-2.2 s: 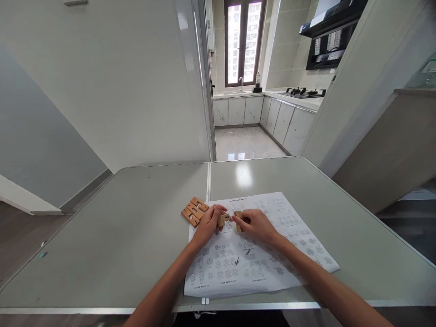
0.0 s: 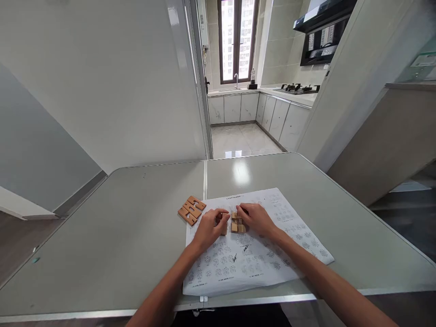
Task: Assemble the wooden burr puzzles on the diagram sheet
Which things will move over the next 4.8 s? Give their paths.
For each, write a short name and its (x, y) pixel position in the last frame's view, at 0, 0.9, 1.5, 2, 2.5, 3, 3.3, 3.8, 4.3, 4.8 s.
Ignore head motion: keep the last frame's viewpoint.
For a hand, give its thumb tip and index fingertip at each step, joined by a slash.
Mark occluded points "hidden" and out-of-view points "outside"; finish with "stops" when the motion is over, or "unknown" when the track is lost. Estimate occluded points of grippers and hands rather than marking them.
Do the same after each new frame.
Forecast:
bunch of light wooden notched blocks: (235, 224) (233, 223) (194, 227) (178, 231) (181, 234) stops
left hand: (229, 215)/(230, 215) (246, 238)/(237, 210) (205, 230)/(194, 218) (187, 229)/(175, 224) (179, 221)/(166, 217) (175, 206)/(173, 204) (177, 209)/(176, 207) (182, 211)/(183, 207) (183, 211)/(189, 207) (184, 212)/(191, 207)
right hand: (237, 206)/(247, 219) (237, 206)/(236, 211) (236, 207)/(237, 213) (236, 210)/(237, 216) (236, 210)/(237, 217) (229, 213)/(230, 217) (208, 220)/(202, 210) (199, 231)/(190, 218) (202, 231)/(192, 221) (202, 233)/(192, 222)

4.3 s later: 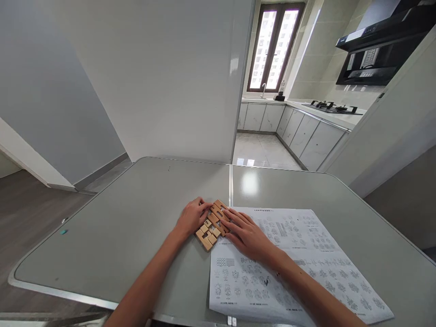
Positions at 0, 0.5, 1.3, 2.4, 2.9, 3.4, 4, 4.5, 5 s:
flat slotted brown wooden slat: (214, 221) (215, 222) (216, 222) (256, 230) (260, 228) (258, 225) (263, 220) (261, 217) (249, 206)
flat slotted brown wooden slat: (218, 213) (219, 214) (221, 217) (265, 226) (272, 223) (274, 225) (274, 225) (274, 225) (267, 223)
flat C-notched brown wooden slat: (221, 206) (223, 208) (226, 211) (266, 221) (268, 218) (272, 218) (269, 215) stops
left hand: (208, 208)/(214, 206) (210, 210)/(216, 206) (206, 210)/(215, 208) (245, 225)/(242, 210) (267, 237)/(259, 210) (266, 238)/(256, 210) (273, 236)/(260, 208) (268, 225)/(254, 205) (242, 202)/(247, 203)
right hand: (229, 234)/(219, 222) (229, 237)/(220, 223) (229, 242)/(218, 228) (268, 217)/(265, 211) (270, 217)/(269, 216) (277, 211)/(274, 216) (271, 218)/(273, 217) (271, 218)/(275, 218) (267, 231)/(269, 229)

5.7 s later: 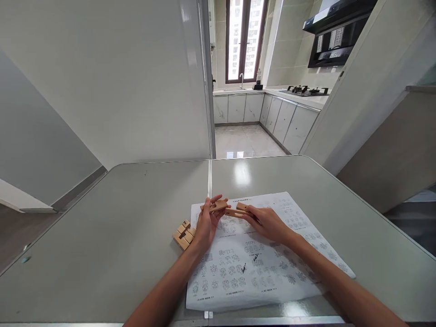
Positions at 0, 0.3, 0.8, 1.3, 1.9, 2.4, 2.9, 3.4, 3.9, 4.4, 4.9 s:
flat slotted brown wooden slat: (217, 206) (219, 207) (229, 211) (229, 212) (227, 214) (230, 212) (233, 214) stops
left hand: (208, 197)/(222, 196) (208, 200)/(222, 194) (214, 205)/(219, 192) (213, 204)/(218, 193) (216, 207)/(221, 194) (215, 205)/(225, 195) (219, 206)/(230, 196) (220, 207)/(229, 197) (219, 206)/(229, 196) (225, 208)/(232, 198) (222, 209)/(229, 197)
right hand: (244, 215)/(249, 221) (247, 209)/(250, 217) (242, 216)/(230, 209) (242, 216)/(232, 201) (241, 218)/(230, 205) (245, 214)/(234, 206) (248, 219)/(238, 201) (248, 217)/(237, 201) (247, 216)/(237, 200) (246, 209)/(236, 200) (246, 211)/(232, 205)

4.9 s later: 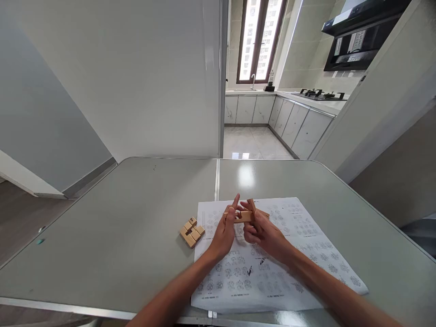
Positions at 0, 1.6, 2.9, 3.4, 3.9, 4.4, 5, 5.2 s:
left hand: (231, 207)/(237, 196) (240, 213)/(245, 199) (245, 215)/(246, 226) (246, 215)/(249, 221) stops
right hand: (256, 211)/(241, 204) (246, 224)/(245, 201) (250, 221)/(248, 200) stops

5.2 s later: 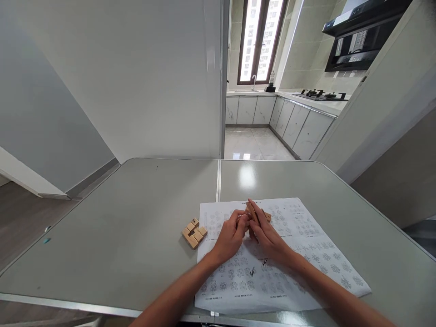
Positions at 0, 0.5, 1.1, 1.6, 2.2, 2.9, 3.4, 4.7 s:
flat slotted brown wooden slat: (245, 218) (245, 218) (245, 218) (247, 217) (254, 218) (264, 234) (262, 232) (240, 209)
flat slotted brown wooden slat: (252, 213) (253, 214) (253, 214) (250, 215) (257, 216) (261, 229) (258, 230) (241, 205)
flat C-notched brown wooden slat: (266, 215) (266, 215) (266, 215) (266, 215) (266, 215) (266, 215) (266, 215) (255, 214)
left hand: (248, 216)/(251, 221) (248, 216)/(251, 221) (248, 216)/(252, 221) (243, 213)/(246, 218) (237, 209)/(242, 212) (256, 226)/(255, 231) (255, 230)/(249, 236) (238, 208)/(238, 211)
right hand: (253, 221)/(247, 202) (253, 221)/(246, 202) (253, 221)/(247, 201) (259, 211)/(251, 203) (257, 211)/(253, 218) (257, 228)/(259, 235) (253, 229)/(257, 234) (257, 214)/(257, 204)

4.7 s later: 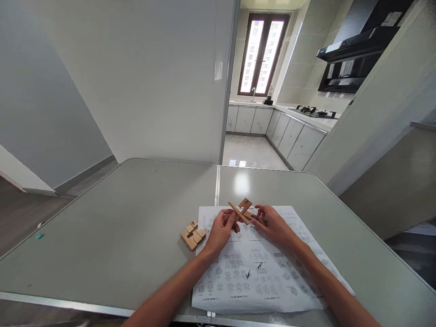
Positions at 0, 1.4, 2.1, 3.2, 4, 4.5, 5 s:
flat slotted brown wooden slat: (239, 213) (239, 215) (236, 217) (240, 220) (242, 214) (242, 211) (271, 195)
flat slotted brown wooden slat: (240, 209) (242, 214) (239, 215) (243, 211) (245, 209) (245, 207) (270, 194)
flat C-notched brown wooden slat: (255, 217) (256, 204) (247, 210) (251, 209) (254, 207) (252, 205) (277, 193)
left hand: (238, 212)/(237, 215) (237, 219)/(235, 220) (235, 223)/(235, 223) (238, 220)/(236, 220) (239, 218)/(237, 219) (239, 219)/(235, 220) (238, 221)/(236, 222)
right hand: (254, 220)/(254, 210) (259, 212)/(251, 213) (249, 220)/(244, 208) (248, 216)/(253, 222) (250, 213)/(246, 224) (254, 212)/(247, 219) (273, 197)/(268, 202)

